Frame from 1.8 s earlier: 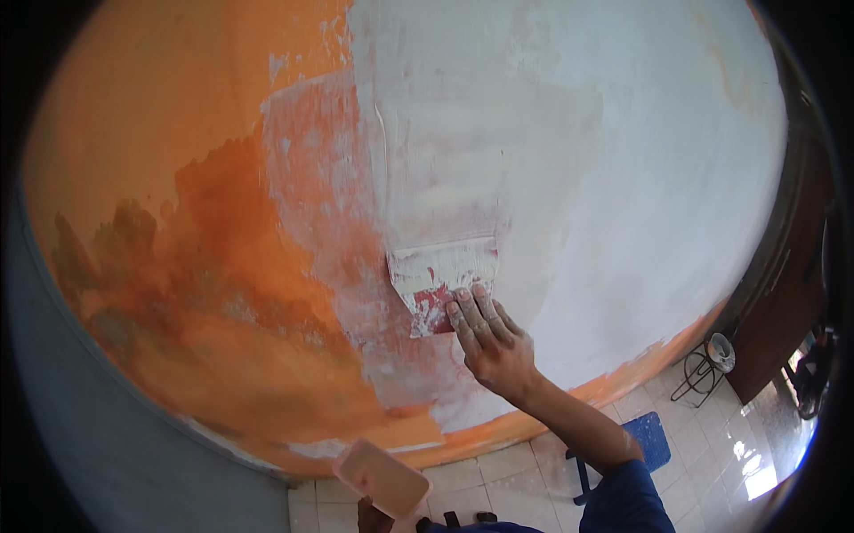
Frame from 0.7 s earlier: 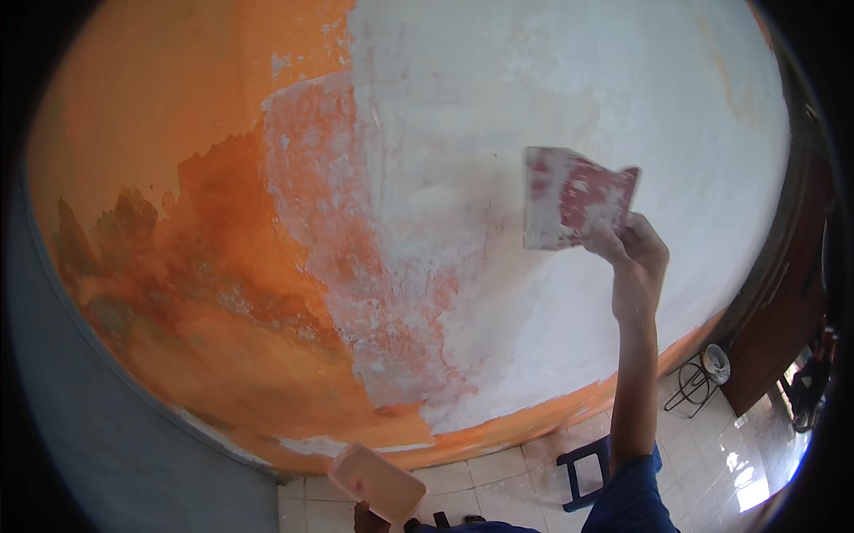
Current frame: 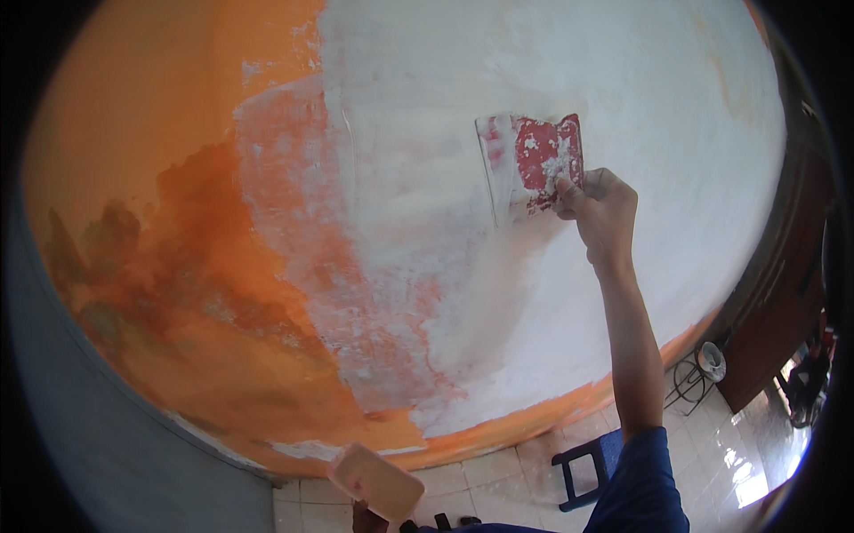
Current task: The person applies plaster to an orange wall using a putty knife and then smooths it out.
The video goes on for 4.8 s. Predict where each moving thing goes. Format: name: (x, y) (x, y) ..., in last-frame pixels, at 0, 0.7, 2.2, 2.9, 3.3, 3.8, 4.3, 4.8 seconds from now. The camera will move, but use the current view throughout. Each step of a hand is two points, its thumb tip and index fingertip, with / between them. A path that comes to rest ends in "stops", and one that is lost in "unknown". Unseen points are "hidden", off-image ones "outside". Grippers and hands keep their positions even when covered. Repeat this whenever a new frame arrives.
red putty knife: (530, 163) (508, 223) (569, 136) (544, 142) (597, 131) (567, 133) (594, 129) (488, 161)
peach plastic tray: (376, 482) (369, 482) (368, 486) (364, 490) stops
left hand: (364, 502)/(365, 477) (359, 500)/(362, 479) (355, 502)/(362, 483) (352, 506)/(358, 486) stops
right hand: (558, 177)/(567, 186) (541, 241)/(550, 245) (597, 152)/(609, 159) (572, 160)/(583, 168) (623, 169)/(628, 176) (591, 155)/(602, 165) (634, 190)/(639, 182) (522, 219)/(507, 192)

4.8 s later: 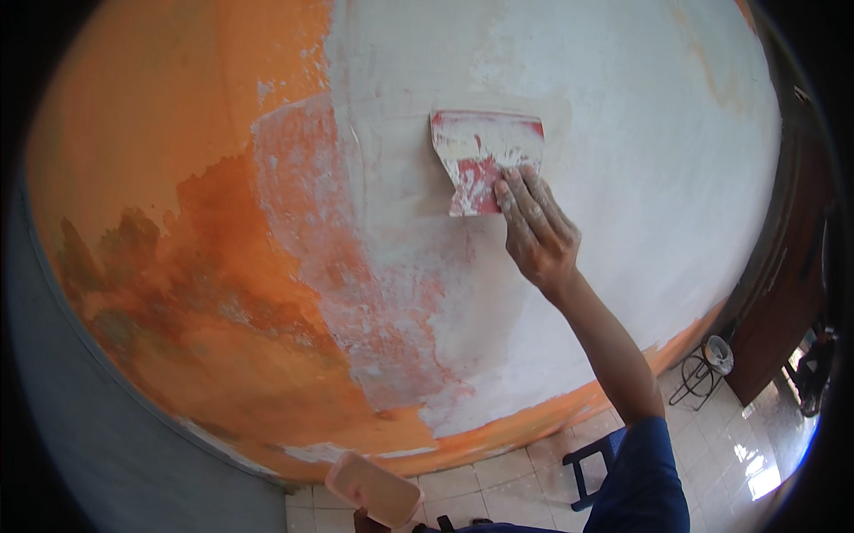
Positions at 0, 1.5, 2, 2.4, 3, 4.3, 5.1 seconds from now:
red putty knife: (486, 157) (444, 291) (394, 142) (418, 276) (470, 191) (378, 194) (483, 202)
right hand: (520, 208)/(504, 184) (488, 332)/(467, 322) (436, 190)/(423, 165) (447, 327)/(440, 308) (514, 238)/(497, 212) (421, 246)/(414, 218) (522, 255)/(508, 227)

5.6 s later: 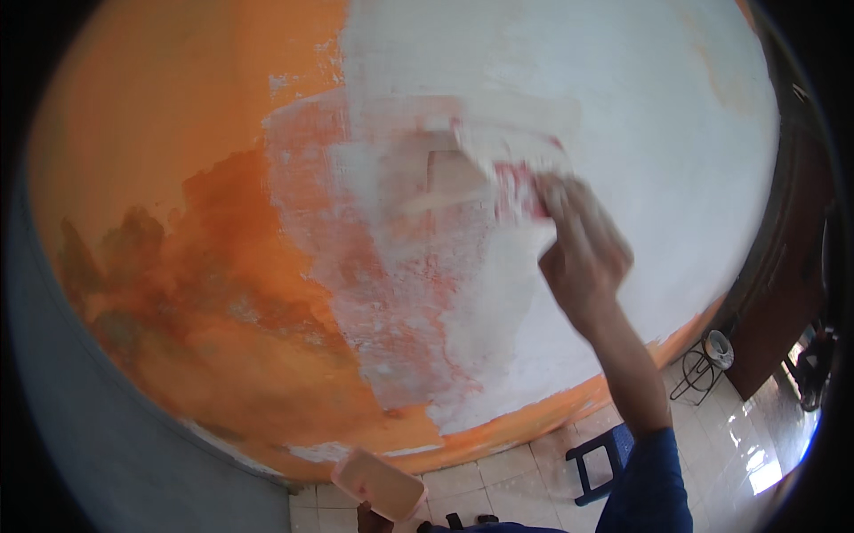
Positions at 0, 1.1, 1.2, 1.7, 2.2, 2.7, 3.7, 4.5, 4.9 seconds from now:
red putty knife: (514, 168) (432, 232) (436, 298) (379, 180) (514, 151) (470, 321) outside outside outside
left hand: (370, 497)/(382, 485) (373, 495)/(383, 483) (374, 496)/(388, 483) (366, 490)/(374, 476) (366, 500)/(376, 484) (376, 494)/(388, 481) (380, 447)/(387, 432) (379, 467)/(386, 451) (375, 480)/(383, 464)
right hand: (570, 224)/(550, 187) (457, 283)/(450, 258) (466, 339)/(451, 321) (409, 235)/(398, 200) (561, 208)/(545, 165) (517, 346)/(495, 328) outside outside outside

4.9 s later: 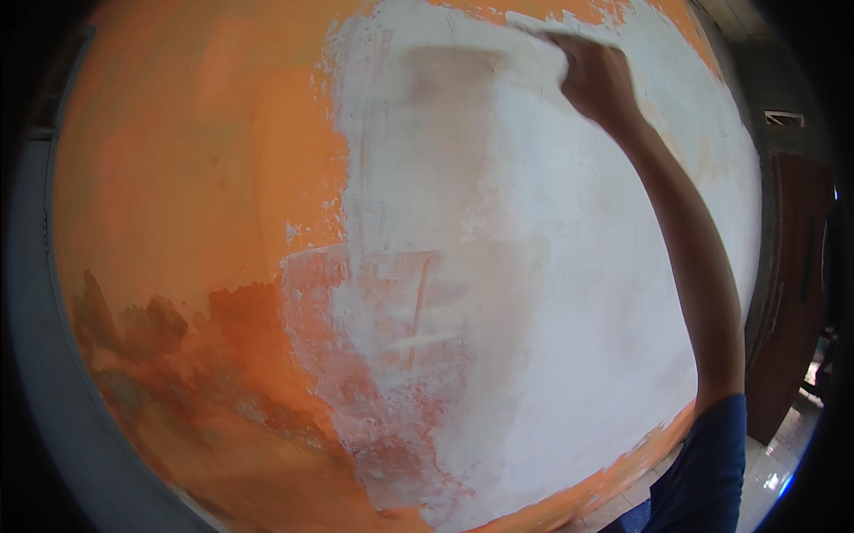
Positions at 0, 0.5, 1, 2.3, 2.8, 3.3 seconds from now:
red putty knife: (534, 32) (503, 150) (517, 47) (519, 46) (552, 33) (520, 202)
right hand: (574, 61)/(544, 34) (559, 186)/(524, 160) (566, 81)/(535, 60) (571, 84)/(538, 58) (593, 63)/(558, 32) (582, 210)/(549, 179)

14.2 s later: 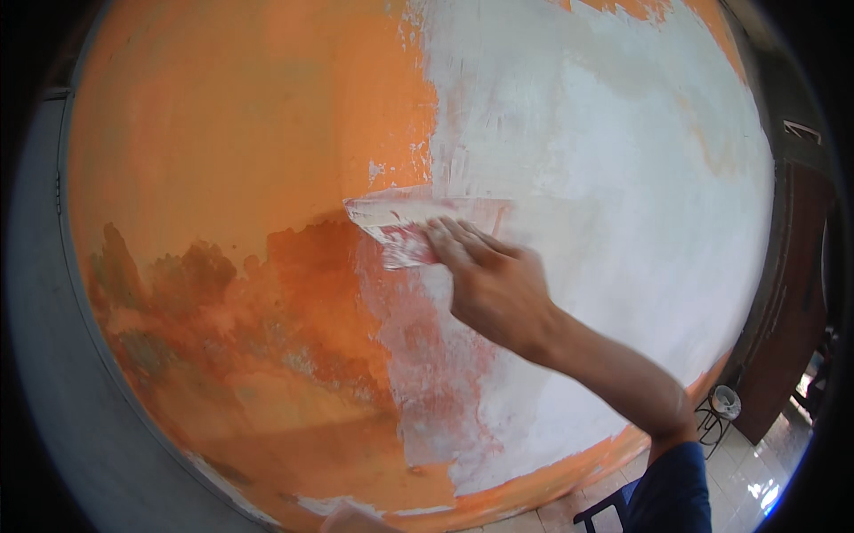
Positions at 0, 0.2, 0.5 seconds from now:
red putty knife: (407, 229) (485, 339) (476, 471)
right hand: (460, 267)/(438, 230) (492, 407)/(483, 377) (505, 493)/(492, 477)

